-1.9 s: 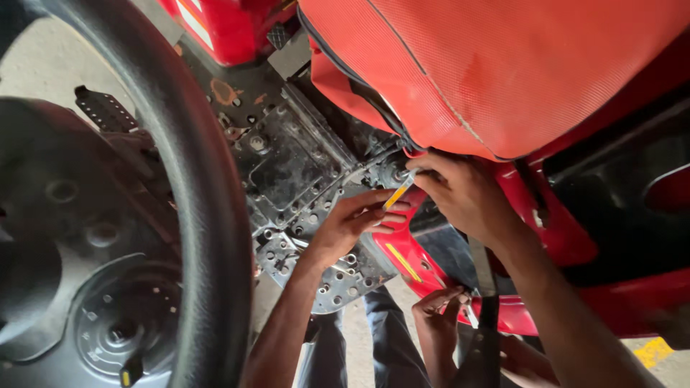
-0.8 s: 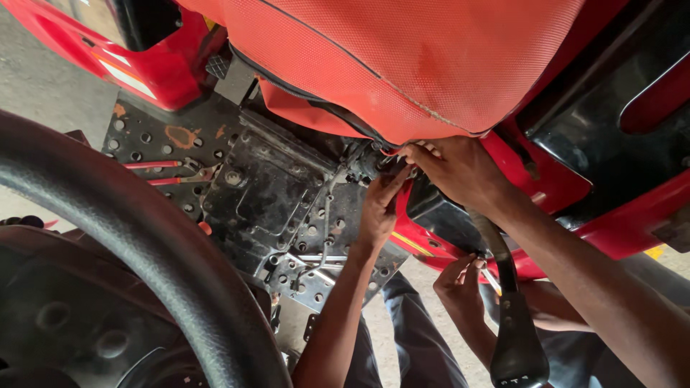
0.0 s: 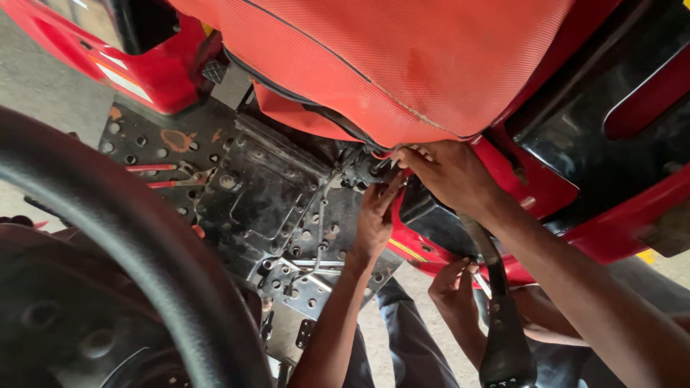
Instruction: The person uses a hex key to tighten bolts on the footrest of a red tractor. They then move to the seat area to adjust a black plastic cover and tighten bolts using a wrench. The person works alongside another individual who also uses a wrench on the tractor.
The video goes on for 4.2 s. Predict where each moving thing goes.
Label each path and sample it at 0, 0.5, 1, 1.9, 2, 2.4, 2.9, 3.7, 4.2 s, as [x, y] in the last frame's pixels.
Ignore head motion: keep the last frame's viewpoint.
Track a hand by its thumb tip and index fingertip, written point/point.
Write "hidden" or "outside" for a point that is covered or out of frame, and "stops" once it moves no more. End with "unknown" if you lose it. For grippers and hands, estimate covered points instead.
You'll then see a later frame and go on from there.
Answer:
left hand: [396, 201]/[402, 174] [398, 189]/[406, 171] [397, 173]/[400, 176] [395, 175]/[399, 181] [394, 174]/[400, 179] [389, 175]/[395, 176] [391, 192]/[390, 186] [388, 173]/[396, 169] [407, 177]/[410, 162]
right hand: [404, 155]/[398, 151] [402, 153]/[397, 152] [406, 151]/[397, 151] [409, 148]/[407, 147] [407, 148]/[406, 144] [410, 147]/[408, 146] [410, 149]/[409, 148] [411, 148]/[405, 141] [415, 145]/[406, 137]

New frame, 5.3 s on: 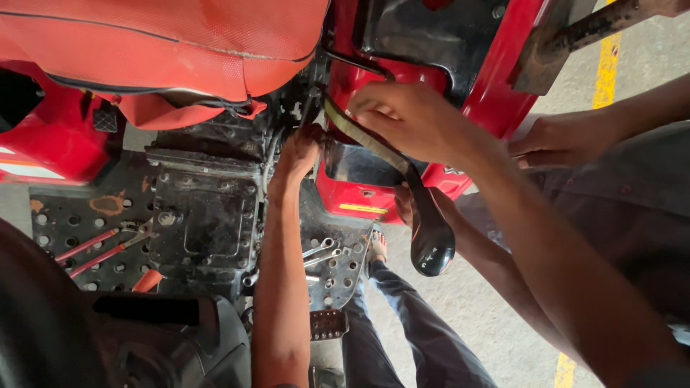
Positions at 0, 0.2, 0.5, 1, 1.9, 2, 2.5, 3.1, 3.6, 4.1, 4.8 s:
long ring spanner with yellow band: [480, 166] [485, 165] [491, 164] [498, 147] [387, 64] [386, 62] [385, 51] [379, 55] stops
right hand: [359, 115]/[353, 107] [415, 122]/[416, 120] [496, 175]/[473, 158] [487, 156]/[478, 144] [363, 32]/[360, 23] [364, 33]/[362, 24] [373, 31]/[369, 18] [377, 32]/[374, 24] stops

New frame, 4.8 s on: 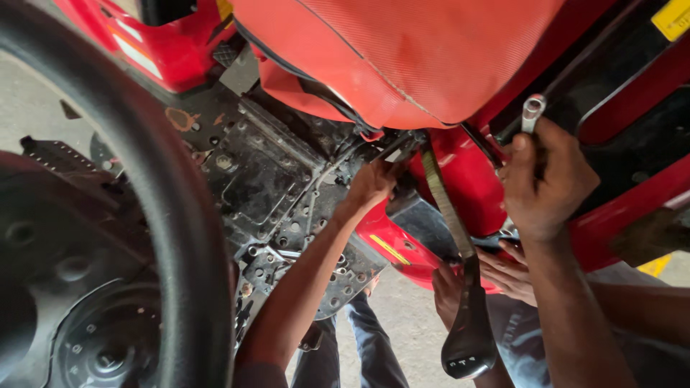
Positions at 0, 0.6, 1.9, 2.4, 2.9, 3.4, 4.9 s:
long ring spanner with yellow band: [521, 167] [519, 169] [522, 165] [532, 231] [542, 272] [404, 352] [336, 245]
left hand: [403, 165]/[400, 175] [402, 165]/[398, 170] [381, 180]/[384, 188] [383, 214]/[383, 202] [390, 246]/[388, 227] [377, 310]/[379, 303] [340, 241]/[343, 239]
right hand: [524, 136]/[525, 129] [524, 136]/[526, 129] [527, 138]/[528, 124] [548, 181]/[540, 181] [555, 266]/[550, 257] [397, 329]/[391, 331] [364, 224]/[364, 223]

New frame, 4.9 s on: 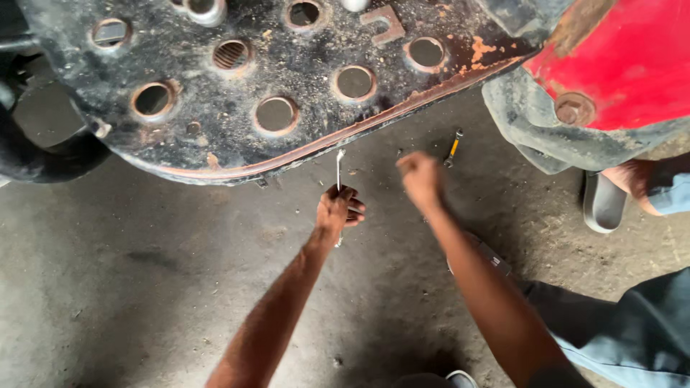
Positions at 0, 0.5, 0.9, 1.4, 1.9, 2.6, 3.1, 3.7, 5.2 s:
small open-ended spanner with yellow band: [454, 148] [443, 140] [419, 167] [370, 222] hidden outside outside stops
long ring spanner with yellow band: [340, 197] [317, 205] [321, 219] [329, 243] hidden hidden hidden hidden hidden
left hand: [350, 188]/[356, 192] [329, 192]/[335, 197] [333, 185]/[339, 192] [348, 231]/[353, 236] unknown
right hand: [405, 163]/[405, 165] [432, 143]/[451, 139] [380, 134]/[388, 123] [357, 235]/[358, 232] outside outside unknown

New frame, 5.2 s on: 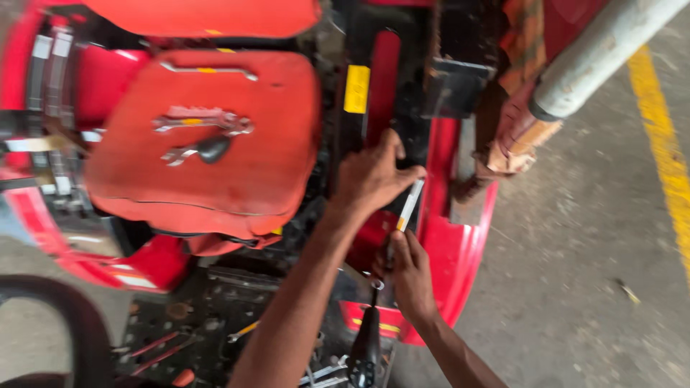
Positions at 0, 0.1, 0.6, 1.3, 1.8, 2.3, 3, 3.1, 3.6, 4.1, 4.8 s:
long ring spanner with yellow band: [400, 227] [400, 225] [400, 228] [432, 225] [448, 218] [430, 232] [379, 220] [375, 215] [372, 209] [437, 219] [388, 220]
left hand: [422, 173]/[395, 150] [422, 171]/[395, 149] [421, 171]/[392, 153] [421, 173]/[389, 157] [393, 175]/[392, 160] [378, 147]/[366, 114] [356, 144]/[363, 116] [353, 142]/[362, 114] [346, 146]/[362, 114] [359, 169]/[359, 115] [353, 156]/[358, 111]
right hand: [398, 232]/[385, 242] [395, 229]/[380, 238] [393, 226]/[384, 250] [438, 249]/[426, 247] [461, 232]/[449, 243] [429, 239]/[416, 238] [386, 210]/[373, 213] [382, 207]/[368, 209] [386, 204]/[373, 203] [437, 214]/[428, 224] [406, 203]/[396, 206]

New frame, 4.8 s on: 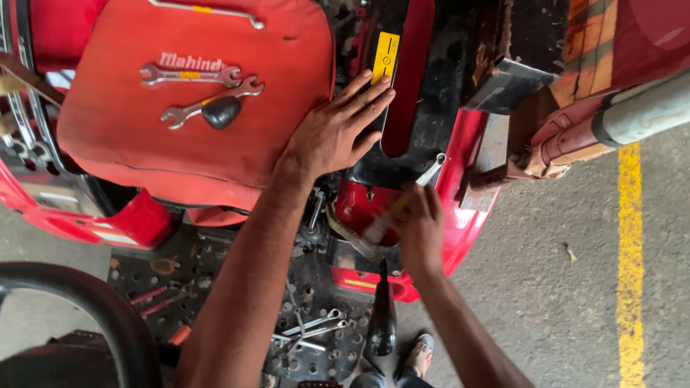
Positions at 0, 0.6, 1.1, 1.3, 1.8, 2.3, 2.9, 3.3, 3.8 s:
long ring spanner with yellow band: [403, 202] [396, 199] [449, 206] [410, 210] [384, 174] [408, 203] [400, 201] [390, 170] [383, 169]
left hand: [377, 136]/[390, 90] [377, 137]/[391, 90] [380, 135]/[395, 87] [380, 135]/[395, 87] [381, 130]/[397, 85] [373, 113]/[397, 84] stops
right hand: [423, 187]/[411, 188] [416, 186]/[400, 189] [453, 209]/[438, 216] [429, 196]/[413, 201] [408, 169]/[393, 164] [423, 187]/[412, 189] [419, 191]/[406, 190] [413, 167]/[404, 163] [402, 169]/[394, 165]

